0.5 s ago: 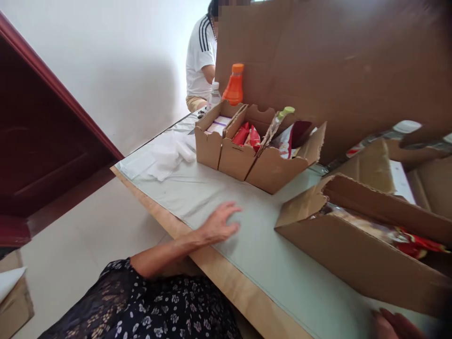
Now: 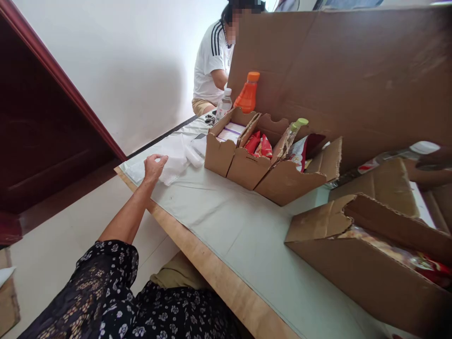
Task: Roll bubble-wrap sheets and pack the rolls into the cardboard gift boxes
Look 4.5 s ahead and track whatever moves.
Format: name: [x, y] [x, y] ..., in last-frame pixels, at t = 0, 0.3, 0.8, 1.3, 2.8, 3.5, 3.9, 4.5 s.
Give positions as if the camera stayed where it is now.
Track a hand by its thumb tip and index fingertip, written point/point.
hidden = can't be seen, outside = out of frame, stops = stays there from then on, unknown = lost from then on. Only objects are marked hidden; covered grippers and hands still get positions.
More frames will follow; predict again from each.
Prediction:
square bubble-wrap sheet: [172, 162] [181, 169] [254, 238] [247, 246] [240, 256] [245, 256] [250, 256] [250, 258]
left hand: [163, 156]/[161, 154] [195, 184]/[197, 184] [229, 283]/[235, 280] [231, 260]/[238, 259] [227, 304]/[243, 276] [222, 237]/[224, 235] [232, 226]/[235, 222] [230, 228]/[231, 220]

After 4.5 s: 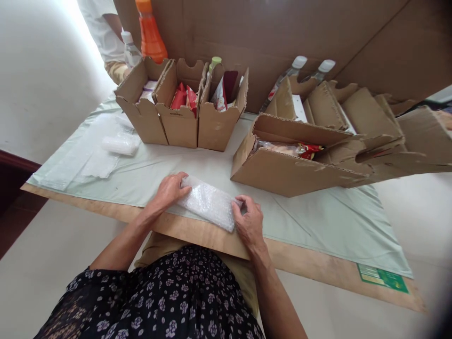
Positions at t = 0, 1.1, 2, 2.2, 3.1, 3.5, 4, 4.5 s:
left hand: [187, 186]/[186, 180] [191, 223]/[205, 215] [192, 209]/[195, 208] [191, 208]/[195, 204] [194, 204]/[198, 200] [195, 207]/[197, 196] [193, 204]/[192, 195] [213, 213]/[209, 191]
right hand: [234, 203]/[234, 199] [219, 221]/[214, 213] [212, 208]/[213, 214] [214, 209]/[214, 204] [216, 204]/[215, 197] [213, 209]/[207, 200] [215, 198]/[211, 196] [218, 215]/[219, 202]

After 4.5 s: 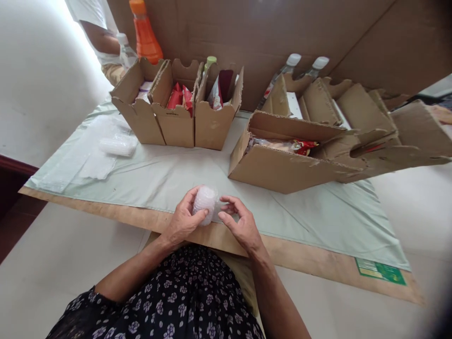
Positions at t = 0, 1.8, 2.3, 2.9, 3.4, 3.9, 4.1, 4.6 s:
cardboard box with red cracker packet: [290, 154] [290, 154] [290, 154] [290, 154] [290, 154] [286, 162] [292, 174] [317, 191]
square bubble-wrap sheet: [208, 204] hidden [317, 169] [305, 174] [323, 166] [319, 168] [319, 189] [348, 215]
left hand: [211, 210]/[206, 190] [216, 204]/[223, 201] [216, 204]/[223, 201] [216, 204]/[222, 201] [218, 208]/[223, 205] unknown

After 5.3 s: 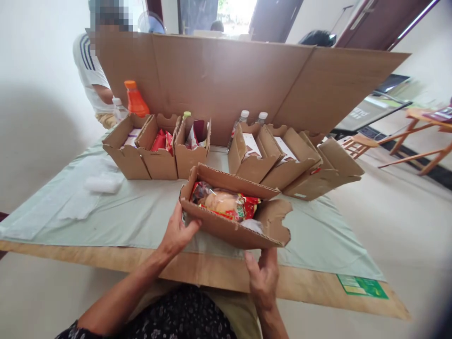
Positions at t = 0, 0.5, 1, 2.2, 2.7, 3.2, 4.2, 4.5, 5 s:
cardboard box with red cracker packet: [232, 209] [237, 202] [241, 190] [230, 166] [227, 158] [226, 152] stops
left hand: [201, 220]/[195, 197] [202, 205]/[196, 186] unknown

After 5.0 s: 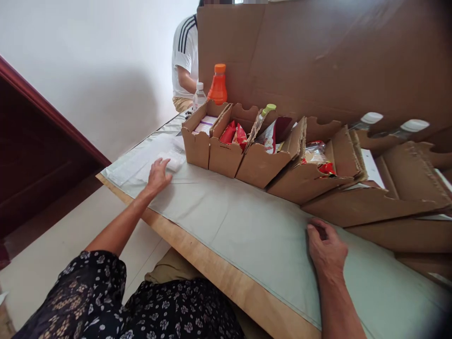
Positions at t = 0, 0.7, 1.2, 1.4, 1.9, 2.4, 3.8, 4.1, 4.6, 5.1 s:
long bubble-wrap strip: [172, 163] [202, 200] [229, 232] [228, 233] [236, 244] [267, 264] [283, 259] [275, 253] [273, 261] [273, 261]
left hand: [170, 175]/[172, 160] [201, 206]/[200, 190] [230, 234]/[235, 226] [233, 242]/[237, 227] [232, 237]/[239, 233] [232, 235]/[237, 221] [217, 213]/[217, 199] [236, 237]/[243, 225] stops
right hand: [310, 225]/[310, 219] [297, 231]/[292, 225] [277, 242]/[275, 232] [267, 243]/[265, 233] [255, 250]/[252, 244] [290, 259]/[286, 248] [347, 287]/[354, 272] [268, 255]/[270, 237] [265, 254]/[266, 236] [332, 286]/[331, 276]

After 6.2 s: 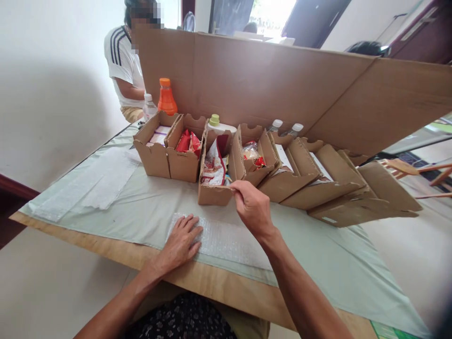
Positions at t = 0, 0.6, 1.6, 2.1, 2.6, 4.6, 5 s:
long bubble-wrap strip: [220, 241] [220, 241] [220, 241] [220, 241] [220, 241] [220, 241] [249, 246]
cardboard box with white and maroon pouch: [220, 169] [236, 190] [290, 203] stops
left hand: [195, 242]/[202, 230] [190, 248]/[199, 239] [245, 231]/[241, 198] [218, 254]/[226, 241] [182, 231]/[185, 220] [243, 175]/[249, 155] [186, 239]/[188, 234]
right hand: [237, 189]/[228, 190] [275, 213]/[266, 211] [300, 230]/[299, 226] [257, 260]/[253, 246] [285, 268]/[286, 254] [277, 261]/[273, 254] [272, 254]/[272, 241]

